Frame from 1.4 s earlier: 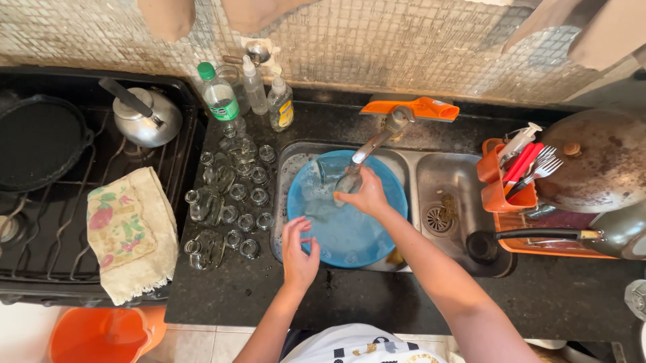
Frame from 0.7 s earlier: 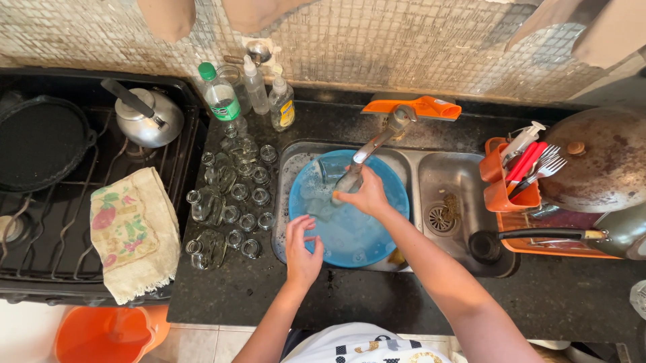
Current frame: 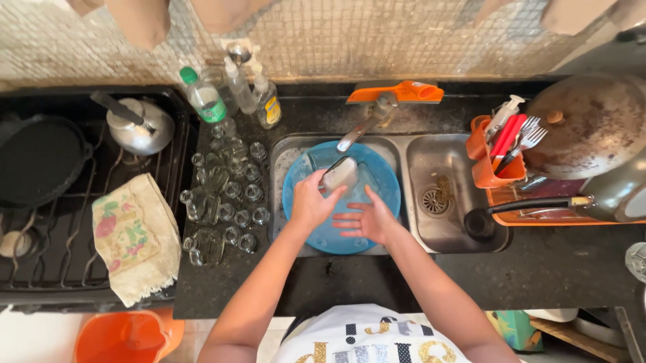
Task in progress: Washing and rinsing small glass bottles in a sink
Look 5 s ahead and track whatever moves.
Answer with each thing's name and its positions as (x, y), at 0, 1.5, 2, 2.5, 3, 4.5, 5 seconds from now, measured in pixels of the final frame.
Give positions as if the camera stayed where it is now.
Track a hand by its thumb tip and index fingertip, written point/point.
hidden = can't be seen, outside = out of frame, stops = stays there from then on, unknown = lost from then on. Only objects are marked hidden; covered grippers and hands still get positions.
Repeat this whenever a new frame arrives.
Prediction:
small clear glass flask bottle: (338, 174) (364, 205) (345, 173) (343, 172) (360, 178) (367, 197) (342, 200)
left hand: (345, 189)/(331, 173) (341, 238)/(337, 214) (302, 247)/(302, 235) (307, 245)/(309, 234) (311, 242)/(314, 231) (323, 219)/(329, 195) (349, 210)/(336, 189)
right hand: (367, 184)/(346, 206) (350, 212)/(362, 184) (331, 188)/(351, 152) (325, 188)/(348, 153) (340, 188)/(369, 162) (346, 216)/(369, 179) (369, 182)/(338, 211)

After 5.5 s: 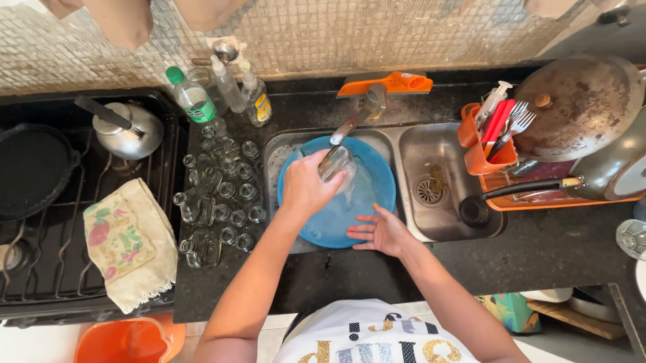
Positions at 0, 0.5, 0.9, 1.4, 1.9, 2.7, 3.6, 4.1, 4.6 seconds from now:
small clear glass flask bottle: (334, 164) (350, 192) (348, 205) (347, 203) (347, 202) (347, 200) (354, 175) (343, 190) (339, 153)
left hand: (343, 174)/(332, 155) (357, 201)/(349, 179) (330, 239)/(326, 223) (322, 245)/(323, 236) (323, 244)/(325, 237) (324, 246)/(327, 239) (325, 236)/(327, 228) (333, 215)/(324, 190) (343, 166)/(335, 144)
right hand: (374, 203)/(356, 218) (389, 179)/(356, 201) (341, 224)/(351, 189) (341, 221)/(353, 190) (341, 215)/(354, 190) (340, 219)/(355, 185) (338, 197)/(359, 169) (341, 186)/(353, 180) (362, 190)/(340, 212)

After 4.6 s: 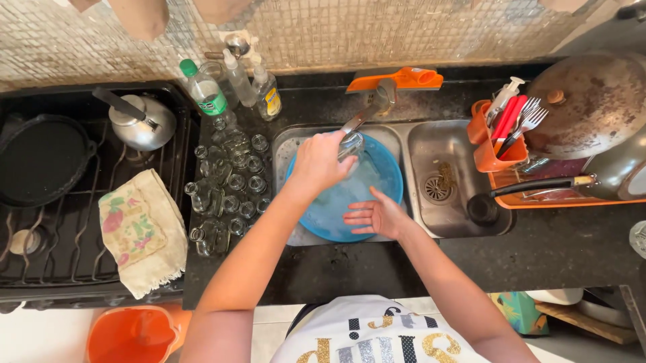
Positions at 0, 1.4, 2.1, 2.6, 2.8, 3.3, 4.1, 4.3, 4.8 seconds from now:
small clear glass flask bottle: (348, 147) (311, 180) hidden hidden hidden hidden (304, 186) stops
small clear glass flask bottle: (330, 152) (330, 152) (334, 174) (336, 172) (343, 180) (354, 208) (367, 197) (367, 204) (354, 197)
left hand: (353, 160)/(344, 139) (332, 199)/(310, 175) (337, 188)/(326, 197) (341, 181)/(321, 194) (349, 173)/(328, 195) (326, 173)/(324, 195) (326, 210)/(323, 222) (329, 223)/(328, 237) (319, 225)/(321, 238)
right hand: (371, 186)/(348, 207) (345, 202)/(367, 182) (343, 194)/(373, 179) (346, 195)/(359, 157) (327, 196)/(345, 157) (351, 177)/(338, 207) (369, 169)/(344, 202) (372, 172)/(343, 205) (343, 209)/(363, 180)

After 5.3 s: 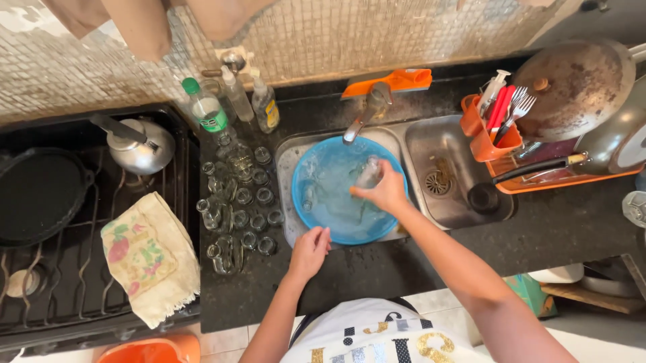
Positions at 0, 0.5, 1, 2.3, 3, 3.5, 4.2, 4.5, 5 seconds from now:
small clear glass flask bottle: (367, 176) (355, 187) (360, 178) (356, 175) (355, 177) (351, 186) (338, 172) (333, 173) (329, 193)
left hand: (329, 230)/(329, 244) (336, 228)/(337, 241) (336, 228)/(336, 241) (328, 230)/(330, 240) (326, 232)/(329, 241) (329, 229)/(331, 237) (339, 186)/(331, 173) (335, 187)/(326, 179) (333, 206)/(323, 197)
right hand: (350, 192)/(375, 165) (341, 208)/(361, 175) (344, 194)/(365, 165) (371, 157)/(338, 186) (340, 195)/(358, 164) (339, 205)/(356, 172) (337, 219)/(344, 199) (339, 209)/(337, 196) (377, 206)/(375, 184)

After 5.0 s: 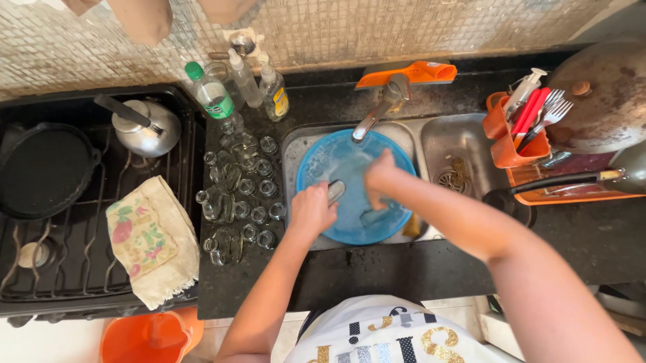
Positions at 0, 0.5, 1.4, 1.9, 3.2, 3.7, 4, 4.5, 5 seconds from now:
small clear glass flask bottle: (332, 193) (337, 204) (352, 217) (355, 214) hidden hidden hidden hidden hidden
small clear glass flask bottle: (376, 209) (392, 181) (400, 167) (398, 166) (367, 181) (344, 187) (346, 177) (360, 183) (366, 177)
left hand: (335, 206)/(326, 195) (342, 209)/(325, 193) (345, 217)/(329, 204) (346, 219)/(331, 206) (350, 220)/(346, 201) (356, 194)/(341, 173) (359, 187)/(344, 164) (356, 224)/(342, 194) (350, 228)/(335, 200)
right hand: (382, 208)/(382, 184) (396, 206)/(396, 165) (419, 190)/(403, 146) (417, 192)/(404, 146) (348, 202)/(372, 163) (365, 169)/(336, 192) (373, 160)/(337, 186) (348, 184)/(358, 174) (348, 198)/(372, 165)

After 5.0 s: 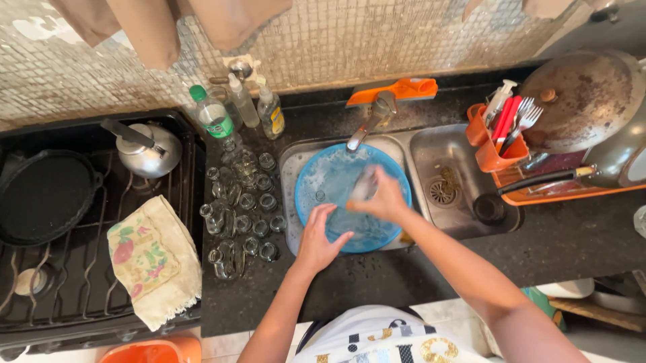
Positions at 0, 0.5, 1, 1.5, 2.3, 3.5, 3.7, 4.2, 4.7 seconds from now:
small clear glass flask bottle: (363, 187) (345, 202) (348, 196) (348, 202) (332, 217) hidden hidden hidden hidden
small clear glass flask bottle: hidden hidden hidden hidden (378, 179) (390, 189) (394, 190) stops
left hand: (351, 235)/(335, 209) (363, 225)/(340, 192) (353, 209)/(342, 192) (355, 212)/(341, 195) (345, 217)/(322, 211) (378, 185)/(389, 187) (382, 185)/(396, 188) stops
right hand: (347, 207)/(368, 175) (358, 181)/(336, 206) (377, 175)/(377, 171) (360, 202)/(365, 177) (358, 166)/(374, 176) (384, 213)/(400, 169) (388, 213)/(405, 167) stops

